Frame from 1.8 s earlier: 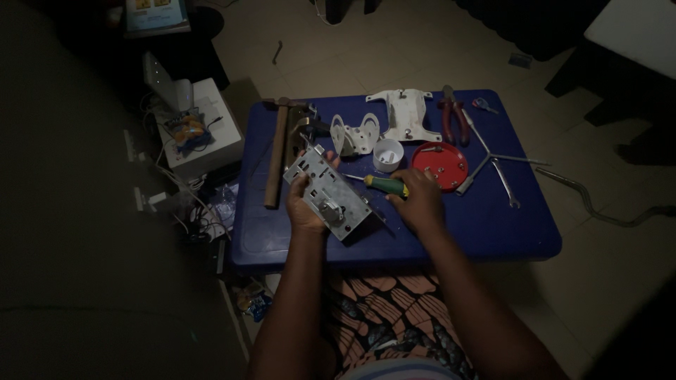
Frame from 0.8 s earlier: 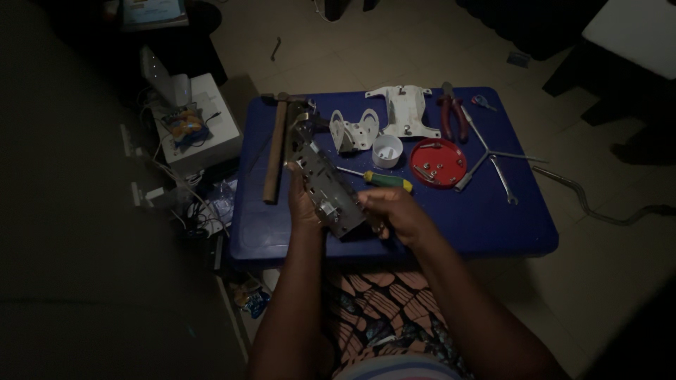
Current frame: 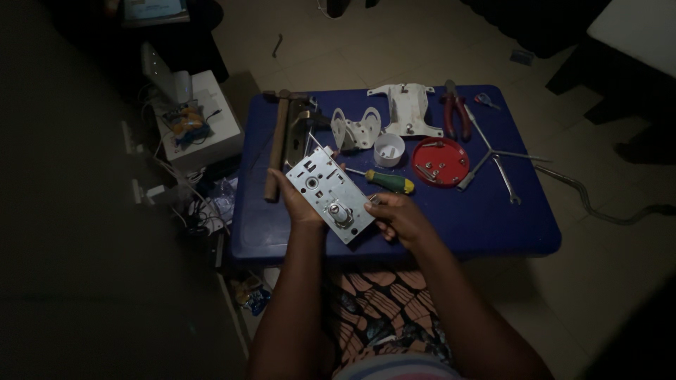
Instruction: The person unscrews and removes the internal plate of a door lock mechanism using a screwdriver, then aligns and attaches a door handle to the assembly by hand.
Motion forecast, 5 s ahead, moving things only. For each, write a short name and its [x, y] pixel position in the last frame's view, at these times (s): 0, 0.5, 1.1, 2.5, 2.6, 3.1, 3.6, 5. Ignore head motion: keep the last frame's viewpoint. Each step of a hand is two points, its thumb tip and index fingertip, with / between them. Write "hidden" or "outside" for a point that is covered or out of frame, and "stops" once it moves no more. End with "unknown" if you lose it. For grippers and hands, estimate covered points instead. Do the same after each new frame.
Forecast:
silver mortise lock body: [331, 194] [332, 198] [334, 197] [299, 196] [297, 196] [267, 186] [268, 181] [312, 179]
left hand: [269, 171]/[318, 149] [277, 166]/[315, 146] [276, 164]/[316, 143] [279, 200]/[277, 180] [275, 200]/[276, 180] [244, 195]/[241, 177] [246, 189]/[248, 168] [285, 184]/[298, 170]
right hand: [366, 206]/[363, 209] [366, 207]/[366, 215] [369, 209]/[367, 216] [331, 215]/[324, 221] [329, 220]/[322, 221] [338, 222]/[331, 215] [341, 207]/[335, 199] [480, 143]/[480, 136]

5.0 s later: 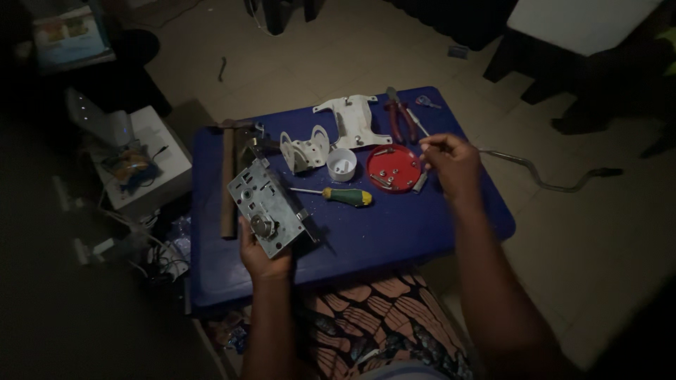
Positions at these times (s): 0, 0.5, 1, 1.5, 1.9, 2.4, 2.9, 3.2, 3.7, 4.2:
white bracket with rounded ears: [304, 150] [304, 150] [300, 151] [291, 132] [288, 114] [289, 122] stops
square metal spindle: hidden hidden hidden [286, 166] [286, 166] [286, 166] [286, 166] [288, 170] [293, 177] [336, 181]
right hand: [424, 147]/[422, 141] [394, 164]/[392, 157] [294, 161]/[303, 143] [293, 129]/[295, 126] [288, 116]/[292, 115] [296, 130]/[298, 123] [284, 147]/[290, 140] [283, 174]/[283, 159] [306, 169]/[300, 159] [361, 176]/[361, 169]

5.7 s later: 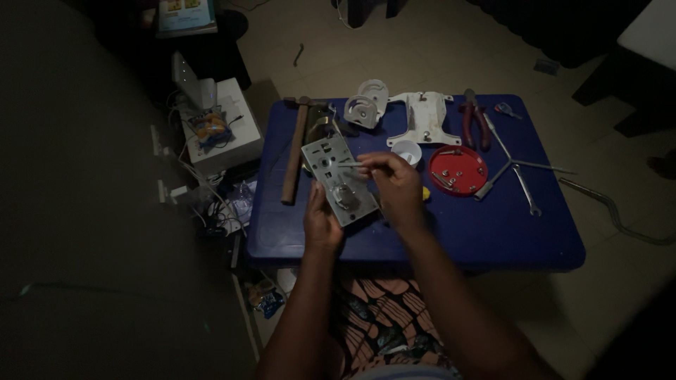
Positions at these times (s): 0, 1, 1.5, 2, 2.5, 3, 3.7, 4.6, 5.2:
square metal spindle: [354, 164] [334, 162] [334, 159] [335, 159] [335, 161] [335, 172] [333, 191] [338, 191] [333, 192]
left hand: [318, 184]/[326, 171] [325, 182]/[328, 166] [329, 183]/[328, 166] [329, 184]/[326, 166] [331, 185]/[328, 168] [339, 196]/[333, 174] [354, 217]/[323, 157] [346, 211]/[334, 178] [340, 213]/[327, 172]
right hand: [373, 168]/[365, 161] [350, 163]/[329, 155] [340, 148]/[346, 150] [338, 156]/[340, 151] [337, 151]/[346, 153] [341, 172]/[345, 164] [345, 190]/[356, 192] [351, 181]/[350, 175] [344, 186]/[350, 189]

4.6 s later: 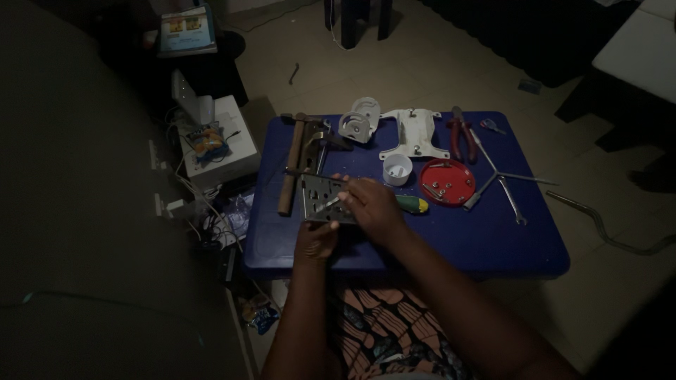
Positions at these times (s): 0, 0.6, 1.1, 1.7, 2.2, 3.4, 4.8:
silver mortise lock body: [332, 201] [326, 201] [329, 202] [340, 200] [349, 181] [344, 188] [351, 174]
square metal spindle: [332, 203] [326, 203] [329, 204] [359, 170] hidden [365, 167] [367, 164]
left hand: [340, 223]/[328, 191] [333, 224]/[321, 185] [339, 227]/[329, 188] [337, 200]/[294, 178] [335, 176]/[310, 159] [327, 172]/[326, 163] [353, 174]/[340, 153]
right hand: [344, 193]/[342, 188] [337, 198]/[343, 201] [336, 198]/[348, 206] [384, 165]/[375, 174] [381, 170]/[373, 174] [387, 167]/[386, 174] [380, 157]/[385, 178]

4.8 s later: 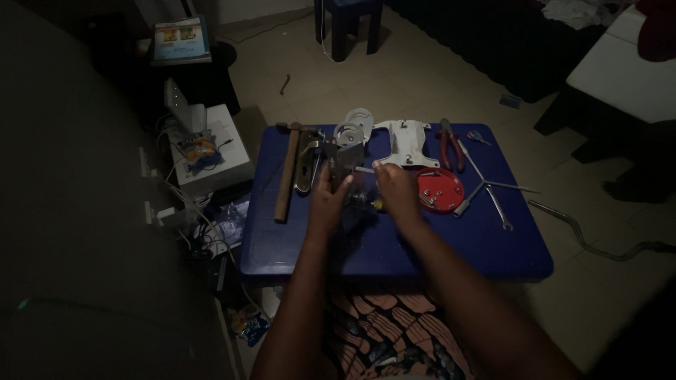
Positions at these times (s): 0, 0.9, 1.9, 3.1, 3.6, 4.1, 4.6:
silver mortise lock body: [349, 179] [353, 179] [349, 176] [350, 176] [347, 185] [332, 202] [325, 210]
square metal spindle: [364, 170] [367, 174] [360, 170] [359, 170] [352, 170] [336, 178] [322, 189]
left hand: [351, 179]/[338, 159] [358, 186]/[343, 158] [354, 183]/[339, 158] [354, 182]/[340, 157] [341, 177]/[332, 161] [310, 187]/[311, 179] [297, 198]/[306, 192]
right hand: [377, 163]/[382, 184] [370, 170]/[370, 184] [362, 163]/[367, 180] [365, 169]/[365, 182] [360, 166]/[365, 177] [384, 203]/[390, 187] [390, 215]/[389, 199]

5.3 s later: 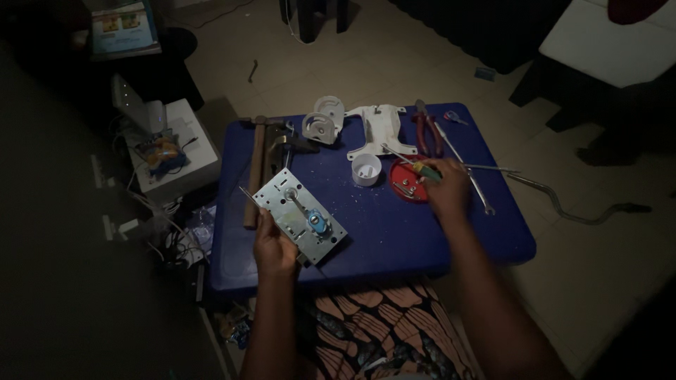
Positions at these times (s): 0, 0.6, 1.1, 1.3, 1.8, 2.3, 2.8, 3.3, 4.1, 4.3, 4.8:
silver mortise lock body: [300, 216] [291, 217] [287, 214] [286, 215] [286, 215] [291, 214] stops
green and yellow screwdriver: [424, 170] [407, 166] [420, 172] stops
square metal spindle: [295, 201] [279, 203] [271, 205] [270, 207] [272, 206] [278, 205] [285, 202] [287, 201] [289, 204] [289, 201] [287, 193]
door handle with brass backplate: [278, 147] [278, 147] [278, 147] [278, 147] [278, 147] [278, 147] [275, 148] [266, 145] [384, 159] [383, 169] [357, 198]
thin bent metal wrench: [287, 157] [287, 157] [287, 157] [284, 164] [308, 160] [313, 163] hidden hidden [312, 167] stops
left hand: [261, 209]/[274, 196] [251, 217]/[264, 202] [244, 218]/[256, 201] [245, 218]/[258, 201] [245, 217]/[258, 202] [251, 214]/[264, 199] [253, 213]/[265, 199] [257, 212]/[268, 200] [254, 212]/[264, 196] [254, 210]/[267, 197] [259, 209]/[272, 196]
right hand: [421, 180]/[424, 164] [397, 177]/[400, 163] [302, 208]/[291, 188] [297, 207]/[282, 188] [315, 191]/[313, 181] [308, 171]/[306, 161] [288, 154]/[279, 137] [282, 144]/[271, 131] [364, 158]/[357, 153] [382, 156]/[359, 159] [356, 195]/[357, 164]

